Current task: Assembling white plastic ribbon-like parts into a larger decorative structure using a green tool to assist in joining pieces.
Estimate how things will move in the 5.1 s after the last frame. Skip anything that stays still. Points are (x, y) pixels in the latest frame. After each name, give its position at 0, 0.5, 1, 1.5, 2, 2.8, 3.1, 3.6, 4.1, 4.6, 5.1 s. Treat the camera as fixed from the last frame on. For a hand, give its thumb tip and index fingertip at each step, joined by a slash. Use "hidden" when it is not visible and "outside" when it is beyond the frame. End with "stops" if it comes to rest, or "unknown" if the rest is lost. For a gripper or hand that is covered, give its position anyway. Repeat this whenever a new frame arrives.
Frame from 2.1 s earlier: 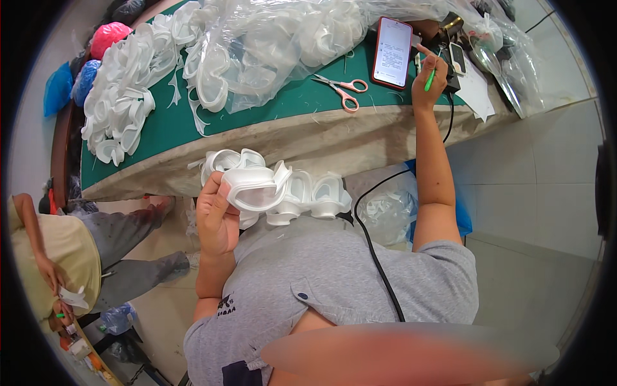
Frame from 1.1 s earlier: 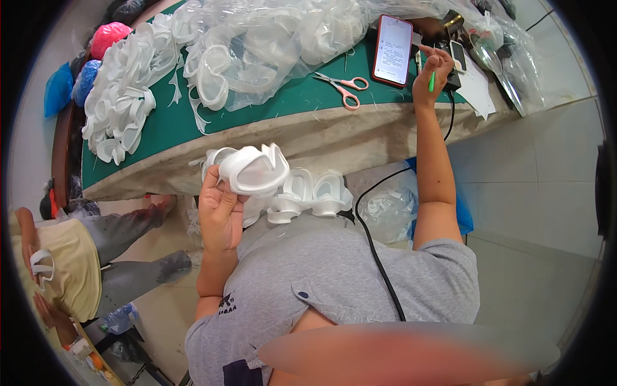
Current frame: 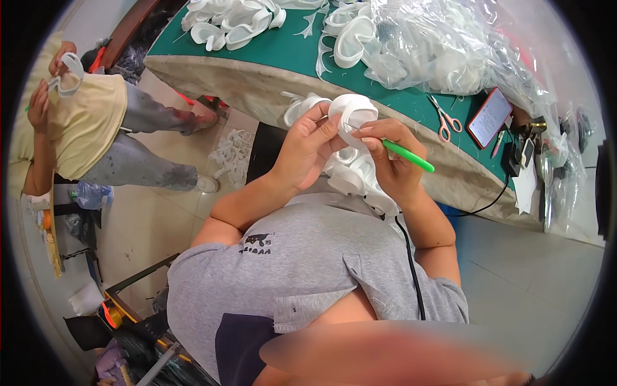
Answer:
green-handled tool: (405, 154) (426, 133) (452, 120) (321, 51) (476, 152) (484, 168) (480, 162) (477, 147) (489, 159) (464, 167) (400, 155)
white plastic goggle frame: (353, 119) (362, 133) (189, 85) (222, 103) (271, 112) (370, 156) (365, 152) (366, 152) (364, 152) (347, 122) (352, 109)
left hand: (336, 114)/(347, 108) (337, 128)/(348, 115) (164, 114)/(176, 80) (183, 149)/(177, 105) (225, 135)/(226, 100) (347, 142)/(357, 137) (343, 137)/(354, 136) (345, 136)/(353, 137) (342, 138)/(352, 136) (324, 113)/(331, 102) (328, 107)/(341, 100)
right hand: (366, 138)/(366, 132) (409, 96)/(408, 90) (439, 111)/(438, 103) (304, 56)/(307, 53) (479, 129)/(483, 122) (493, 148)/(491, 145) (486, 142)/(487, 139) (477, 129)/(481, 127) (497, 141)/(497, 137) (468, 141)/(460, 127) (358, 127)/(365, 123)

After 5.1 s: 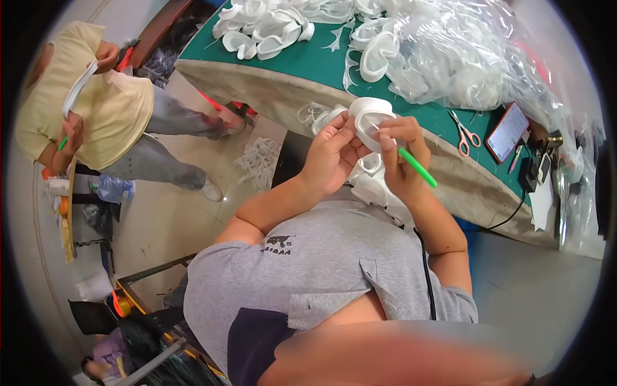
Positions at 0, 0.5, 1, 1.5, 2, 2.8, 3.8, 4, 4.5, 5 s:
green-handled tool: (415, 166) (382, 167) (505, 108) (514, 103) (406, 58) (407, 128) (392, 83) (426, 90) (403, 120) (421, 105)
white plastic goggle frame: (372, 122) (348, 111) (359, 102) (365, 109) (346, 108) (361, 131) (374, 120) (365, 119) (362, 124) (358, 126)
translucent plastic membrane scrap: hidden hidden (438, 80) (436, 80) (358, 66) hidden hidden hidden hidden hidden
left hand: (350, 118)/(362, 112) (342, 117)/(345, 112) (297, 93)/(327, 93) (340, 105)/(359, 118) (322, 94)/(337, 84) (334, 110)/(372, 111) (337, 103)/(360, 88) (334, 101)/(358, 86) (342, 105)/(367, 93) (326, 104)/(359, 88)
right hand: (377, 138)/(384, 135) (362, 132)/(365, 126) (487, 84)/(478, 76) (483, 69)/(475, 61) (360, 59)/(351, 55) (373, 109)/(371, 99) (371, 63)/(361, 68) (383, 62)/(371, 68) (370, 90)/(369, 91) (386, 77)/(381, 69)

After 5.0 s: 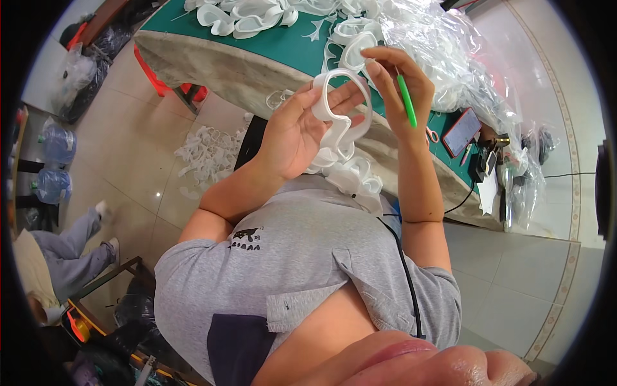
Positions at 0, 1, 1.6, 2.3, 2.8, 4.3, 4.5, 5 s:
green-handled tool: (406, 98) (400, 83) (444, 163) (426, 244) (452, 240) (429, 148) (427, 138) (423, 157)
white plastic goggle frame: (342, 112) (335, 97) (373, 111) (400, 226) hidden hidden hidden hidden
white plastic goggle frame: hidden hidden hidden hidden hidden (370, 108) (368, 106) (359, 113)
stack of white goggle frames: (320, 149) (320, 149) (320, 149) (320, 149) (320, 149) (355, 152) (351, 151) (348, 158)
left hand: (313, 84)/(346, 75) (295, 73)/(329, 54) (325, 84)/(358, 86) (329, 136)/(334, 117) (305, 105)/(306, 87) (352, 145)/(348, 101) (338, 111)/(355, 98) (344, 117)/(353, 102)
right hand: (376, 68)/(372, 60) (363, 65)/(362, 58) (417, 153)/(428, 152) (413, 238)/(418, 239) (437, 220)/(437, 230) (400, 127)/(411, 121) (404, 114)/(407, 106) (385, 137)/(380, 130)

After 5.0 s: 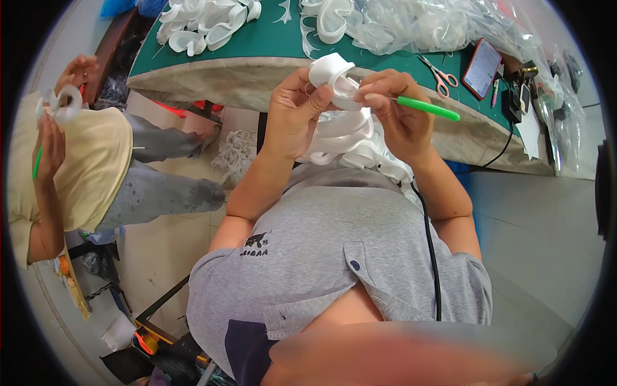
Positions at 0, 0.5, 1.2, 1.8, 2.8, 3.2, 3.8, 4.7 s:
green-handled tool: (425, 107) (424, 101) (435, 130) (435, 105) (422, 97) (428, 122) (388, 127) (455, 43)
white plastic goggle frame: (335, 80) (334, 83) (341, 88) (349, 95) (354, 89) (345, 87) (329, 79) (338, 113)
left hand: (322, 90)/(330, 70) (326, 89)/(328, 71) (322, 88)/(329, 72) (315, 74)/(335, 67) (309, 73)/(340, 69) (312, 78)/(332, 71) (308, 76)/(320, 72) (296, 65)/(349, 104)
right hand: (372, 97)/(365, 91) (367, 100)/(364, 92) (390, 88)/(385, 82) (387, 78)/(387, 68) (382, 65)/(385, 56) (380, 94)/(368, 89) (342, 106)/(344, 95) (431, 31)/(416, 26)

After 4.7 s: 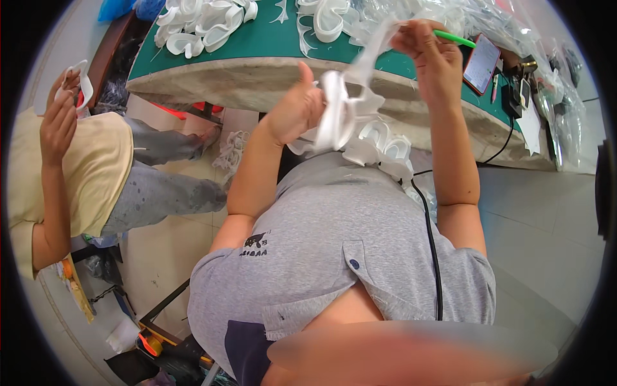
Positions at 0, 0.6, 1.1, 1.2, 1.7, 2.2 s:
green-handled tool: (453, 39) (470, 64) (365, 98) (371, 90) (458, 71) (355, 91)
white plastic goggle frame: (336, 111) (339, 99) (330, 101) (335, 92) (298, 78) (319, 95)
translucent plastic membrane scrap: (371, 53) (393, 62) (412, 54) (415, 53) (431, 47) hidden
left hand: (293, 64)/(348, 103) (331, 72)/(343, 95) (320, 71)/(334, 88) (312, 69)/(322, 90) (266, 59)/(278, 72) (286, 67)/(298, 88)
right hand: (428, 27)/(414, 23) (430, 60)/(417, 58) (353, 78)/(349, 64) (356, 70)/(355, 60) (444, 32)/(439, 32) (328, 69)/(321, 57)

